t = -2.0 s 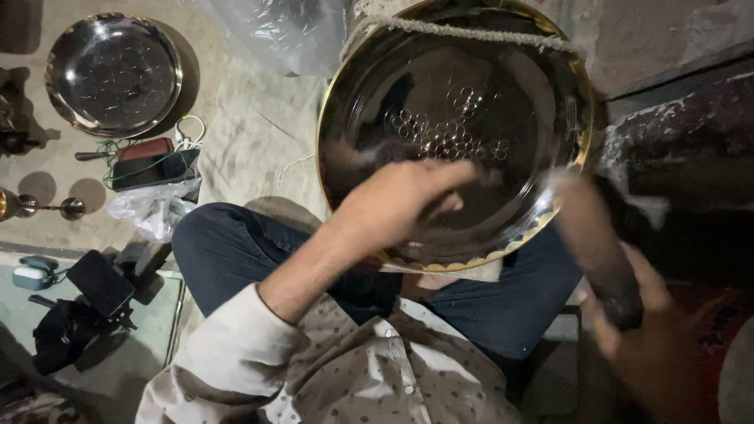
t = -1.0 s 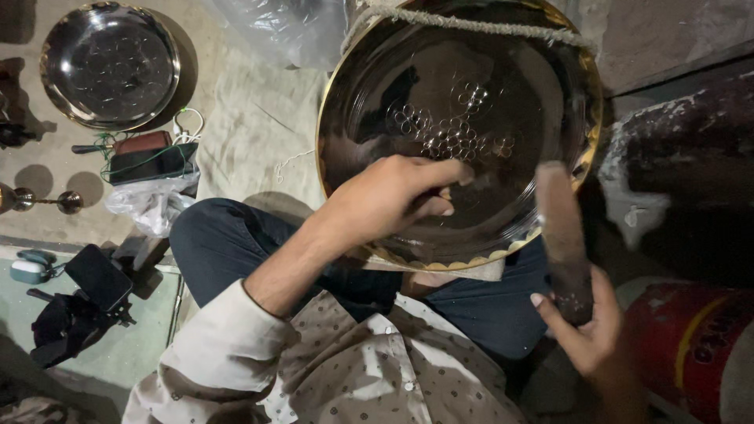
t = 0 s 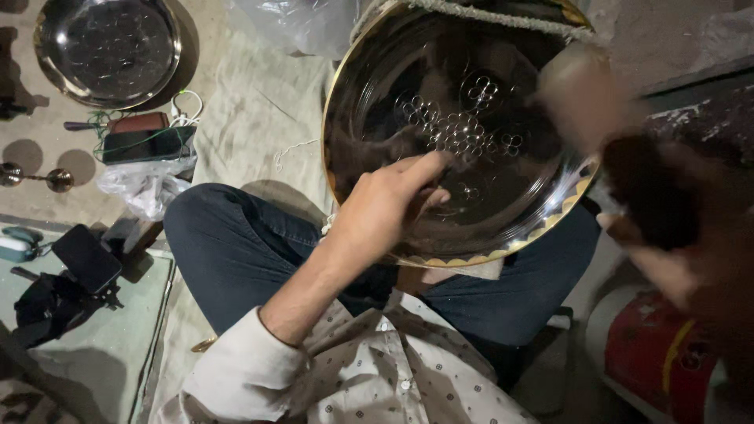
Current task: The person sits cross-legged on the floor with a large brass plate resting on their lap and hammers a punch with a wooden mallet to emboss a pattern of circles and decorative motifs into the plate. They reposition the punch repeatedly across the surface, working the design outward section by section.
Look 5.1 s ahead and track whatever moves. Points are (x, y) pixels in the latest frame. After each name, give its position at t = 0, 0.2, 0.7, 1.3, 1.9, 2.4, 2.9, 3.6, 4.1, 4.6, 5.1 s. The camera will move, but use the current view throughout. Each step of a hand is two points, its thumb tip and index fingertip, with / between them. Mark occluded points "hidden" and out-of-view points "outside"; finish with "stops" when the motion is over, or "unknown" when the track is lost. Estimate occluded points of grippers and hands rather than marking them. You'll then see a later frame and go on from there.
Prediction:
wooden mallet: (619, 147) (555, 157) (516, 102) (462, 136) (458, 142) (480, 155) (523, 127) (592, 58) (540, 84) (566, 153) (637, 117)
metal punch: (438, 173) (434, 173) (406, 181) (395, 185) (394, 189) (399, 196) (406, 178) (405, 181) (424, 171) (448, 179) (468, 176)
left hand: (445, 194)/(451, 161) (443, 193)/(444, 160) (423, 192)/(405, 175) (422, 194)/(394, 171) (425, 197)/(392, 181) (426, 196)/(396, 173) (433, 189)/(401, 164) (429, 189)/(400, 171) (442, 187)/(426, 160) (456, 198)/(459, 158) (461, 199)/(470, 161)
right hand: (610, 217)/(638, 167) (616, 196)/(614, 133) (592, 156)/(561, 95) (580, 167)/(526, 100) (567, 167)/(525, 122) (590, 159)/(548, 111) (610, 169)/(582, 96) (602, 123)/(560, 73) (619, 147)/(591, 92) (630, 188)/(617, 133) (633, 227)/(633, 175)

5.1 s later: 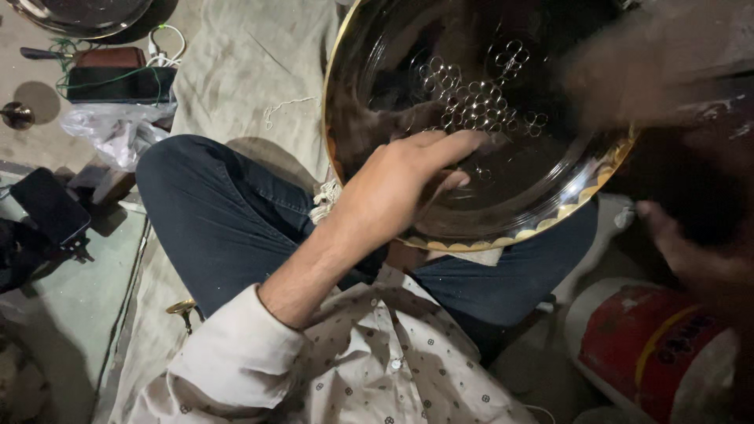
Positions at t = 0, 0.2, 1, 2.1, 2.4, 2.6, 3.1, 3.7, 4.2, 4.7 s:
wooden mallet: (660, 106) (632, 159) (582, 269) (602, 261) (568, 281) (554, 282) (621, 292) (609, 279) (563, 184) (568, 171)
metal punch: (477, 153) (481, 156) (503, 185) (491, 163) (494, 189) (500, 199) (497, 197) (491, 151) (463, 154) (459, 156)
left hand: (466, 178)/(481, 137) (466, 181)/(484, 142) (471, 203)/(515, 172) (472, 186)/(506, 157) (469, 210)/(508, 179) (468, 214)/(513, 184) (470, 212)/(515, 186) (460, 194)/(496, 145) (457, 184)/(464, 139) (452, 182)/(467, 142)
right hand: (635, 223)/(644, 168) (634, 236)/(646, 183) (525, 309)/(572, 285) (548, 294)/(590, 279) (515, 320)/(548, 305) (509, 320)/(550, 295) (527, 308)/(551, 305) (529, 306)/(555, 301) (568, 240)/(604, 234) (597, 216)/(637, 179)

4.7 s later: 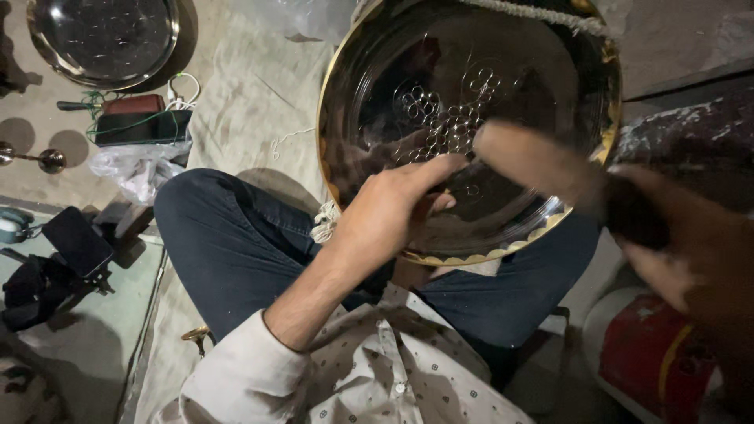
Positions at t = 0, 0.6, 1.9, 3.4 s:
wooden mallet: (568, 183) (550, 159) (507, 153) (662, 248)
metal punch: (454, 172) (421, 182) (406, 195) (489, 194)
left hand: (449, 197)/(460, 158) (431, 203)/(425, 171) (434, 200)/(407, 180) (464, 218)/(494, 180)
right hand: (601, 224)/(637, 186) (613, 183)/(624, 125) (599, 153)/(577, 128) (609, 299)/(643, 280)

